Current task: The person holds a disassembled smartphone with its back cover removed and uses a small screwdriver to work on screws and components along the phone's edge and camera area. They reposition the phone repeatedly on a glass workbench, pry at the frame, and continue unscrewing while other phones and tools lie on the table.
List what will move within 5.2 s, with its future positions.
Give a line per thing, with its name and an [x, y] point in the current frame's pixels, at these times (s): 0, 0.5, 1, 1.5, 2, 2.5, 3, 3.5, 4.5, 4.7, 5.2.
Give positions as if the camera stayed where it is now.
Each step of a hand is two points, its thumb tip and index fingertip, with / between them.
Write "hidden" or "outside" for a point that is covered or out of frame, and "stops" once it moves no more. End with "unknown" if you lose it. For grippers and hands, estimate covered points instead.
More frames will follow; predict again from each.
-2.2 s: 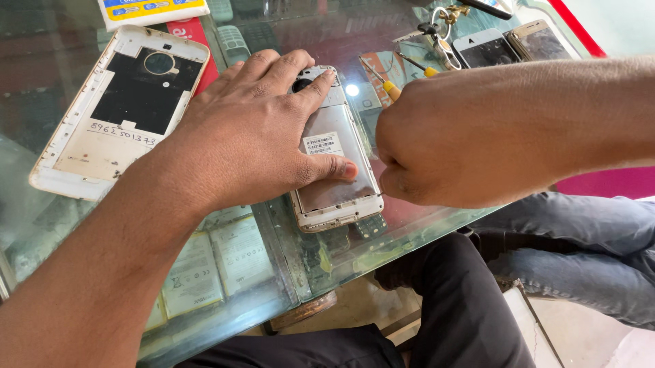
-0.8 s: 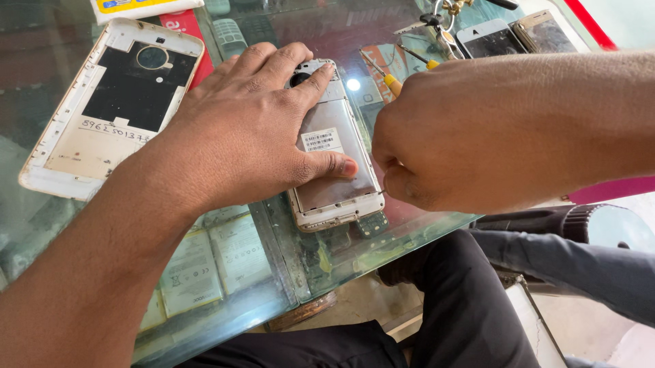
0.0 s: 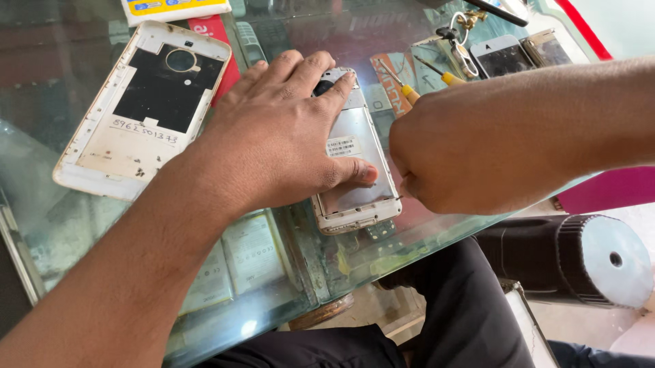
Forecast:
white smartphone with exposed back: [348, 152] [347, 154] [348, 151] [347, 153] [349, 152] [348, 152] [349, 145] [335, 127] [335, 130] [335, 131] [330, 130]
green and silver precision screwdriver: hidden hidden [406, 193] [438, 189] [472, 185] [465, 212] [445, 218] [437, 206] [416, 172] hidden hidden
left hand: [373, 179]/[345, 76] [376, 179]/[348, 72] [373, 176]/[347, 70] [372, 178]/[347, 73] [375, 176]/[347, 74] [374, 179]/[343, 76] [374, 169]/[334, 71] [362, 148]/[304, 63] [360, 161]/[302, 58] [360, 161]/[303, 57] [344, 164]/[298, 60]
right hand: [487, 173]/[509, 157] [482, 216]/[490, 193] [512, 187]/[528, 174] [452, 204]/[403, 172] [443, 210]/[454, 189] [449, 214]/[456, 193] [430, 222]/[437, 202] [422, 209]/[425, 194] [395, 181]/[430, 180] [409, 167]/[458, 163] [425, 171]/[447, 157]

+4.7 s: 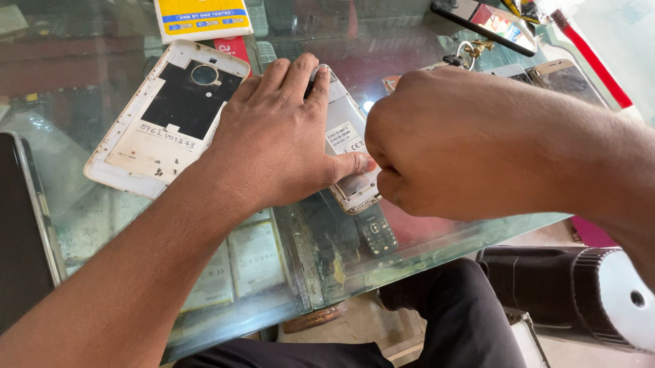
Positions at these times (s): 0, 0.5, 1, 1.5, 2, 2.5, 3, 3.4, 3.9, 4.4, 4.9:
green and silver precision screwdriver: hidden hidden hidden hidden [391, 186] [393, 186] [409, 191] [406, 189] hidden hidden hidden
left hand: [368, 169]/[319, 68] [353, 172]/[314, 70] [350, 167]/[316, 67] [366, 169]/[321, 71] [366, 168]/[317, 75] [368, 172]/[318, 74] [369, 168]/[318, 74] [368, 166]/[319, 73] [346, 172]/[313, 67] [359, 184]/[320, 66] [364, 181]/[321, 64]
right hand: [415, 176]/[463, 175] [431, 181]/[454, 169] [428, 182]/[407, 140] [420, 190]/[389, 150] [410, 189]/[378, 126] [400, 207]/[373, 145] [395, 213]/[396, 212] [393, 215]/[394, 212] [439, 191]/[457, 188] [428, 205]/[462, 198] [414, 208]/[413, 196]

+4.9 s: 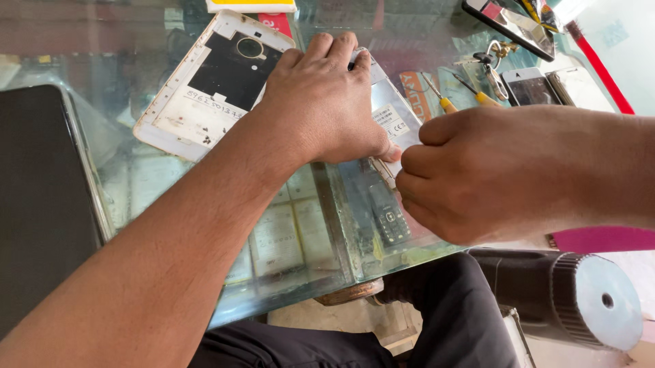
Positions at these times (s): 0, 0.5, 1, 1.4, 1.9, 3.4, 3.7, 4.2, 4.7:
white smartphone with exposed back: [388, 118] [388, 118] [384, 118] [384, 118] [385, 118] [370, 125] [371, 124] [369, 125] [364, 127]
green and silver precision screwdriver: hidden hidden hidden [435, 169] hidden [491, 155] [488, 157] [457, 169] [456, 176]
left hand: [396, 164]/[360, 47] [388, 160]/[356, 52] [390, 162]/[353, 50] [380, 154]/[352, 52] [392, 164]/[360, 49] [335, 102]/[341, 43] [315, 81]/[344, 40] [322, 129]/[340, 75] [324, 138]/[335, 70]
right hand: [450, 190]/[452, 178] [465, 185]/[462, 172] [439, 187]/[419, 137] [412, 199]/[435, 170] [467, 189]/[456, 176] [489, 164]/[489, 133] [488, 161]/[490, 133] [450, 175]/[453, 141] [452, 180]/[462, 156]

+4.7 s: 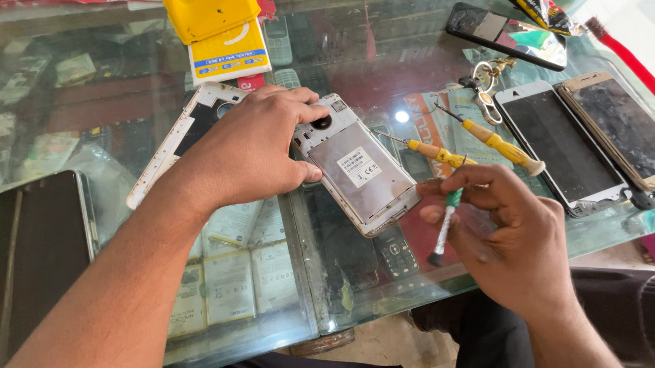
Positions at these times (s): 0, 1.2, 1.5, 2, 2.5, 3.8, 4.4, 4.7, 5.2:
white smartphone with exposed back: [354, 162] [354, 160] [354, 160] [353, 161] [358, 173] [350, 201] stops
green and silver precision screwdriver: [450, 209] [469, 196] [467, 202] [463, 207] [490, 188] [436, 200] [432, 196] stops
left hand: [314, 176]/[321, 110] [337, 209]/[319, 119] [338, 209]/[320, 119] [335, 212]/[328, 114] [339, 222]/[336, 119] [317, 249]/[335, 119] [316, 246]/[335, 118] [302, 225]/[336, 116] [305, 195]/[336, 118]
right hand: [447, 213]/[454, 187] [446, 190]/[450, 191] [437, 203]/[440, 191] [429, 206]/[436, 194] [450, 174]/[455, 171] [432, 198]/[427, 192] [432, 194]/[424, 190] [438, 192]/[429, 185] [433, 198]/[428, 185]

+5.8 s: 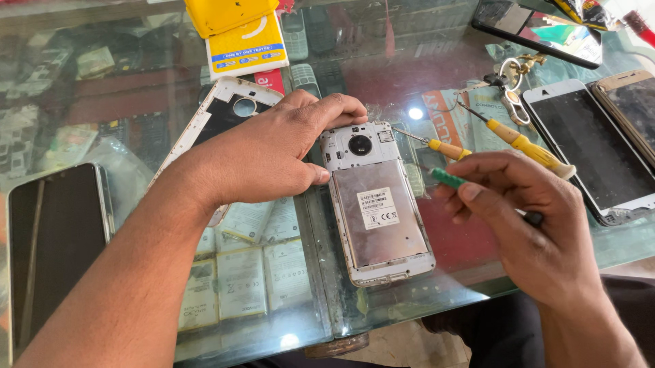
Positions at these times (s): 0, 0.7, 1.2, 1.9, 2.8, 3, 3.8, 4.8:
white smartphone with exposed back: [375, 199] [372, 202] [384, 222] stops
green and silver precision screwdriver: [471, 188] [419, 216] [489, 182] [420, 104] [375, 141] [371, 142] [382, 146] hidden
left hand: [322, 182]/[359, 114] [336, 147]/[336, 116] [360, 181]/[365, 144] [360, 184]/[362, 145] [365, 184]/[363, 150] [362, 184]/[358, 152] [360, 185]/[361, 149] [360, 183]/[365, 143]
right hand: [470, 192]/[455, 178] [398, 293]/[400, 224] [473, 236]/[483, 174] [405, 127]/[385, 118] [364, 159]/[384, 73] [372, 168]/[382, 76] [370, 166]/[400, 97] [380, 171]/[412, 177]

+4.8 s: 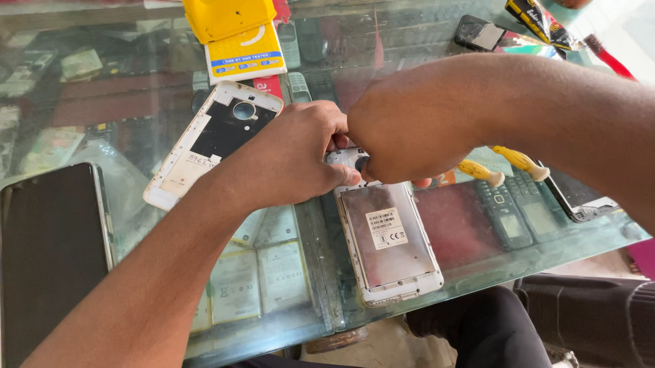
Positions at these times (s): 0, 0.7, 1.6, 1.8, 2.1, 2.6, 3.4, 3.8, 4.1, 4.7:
green and silver precision screwdriver: hidden [384, 172] [370, 180] [373, 177] [378, 173] [382, 169] [378, 171] [371, 179] stops
left hand: [357, 183]/[360, 146] [357, 183]/[360, 148] [357, 184]/[352, 156] [357, 185]/[355, 156] [360, 187]/[347, 154] [358, 185]/[345, 147] stops
right hand: [376, 171]/[406, 176] [387, 191]/[434, 169] [400, 179]/[387, 168] [389, 189]/[382, 161] [391, 180]/[344, 136] [385, 182]/[348, 123] [380, 185]/[344, 121] [382, 177]/[356, 121] [382, 173]/[363, 132] [382, 172]/[367, 125]

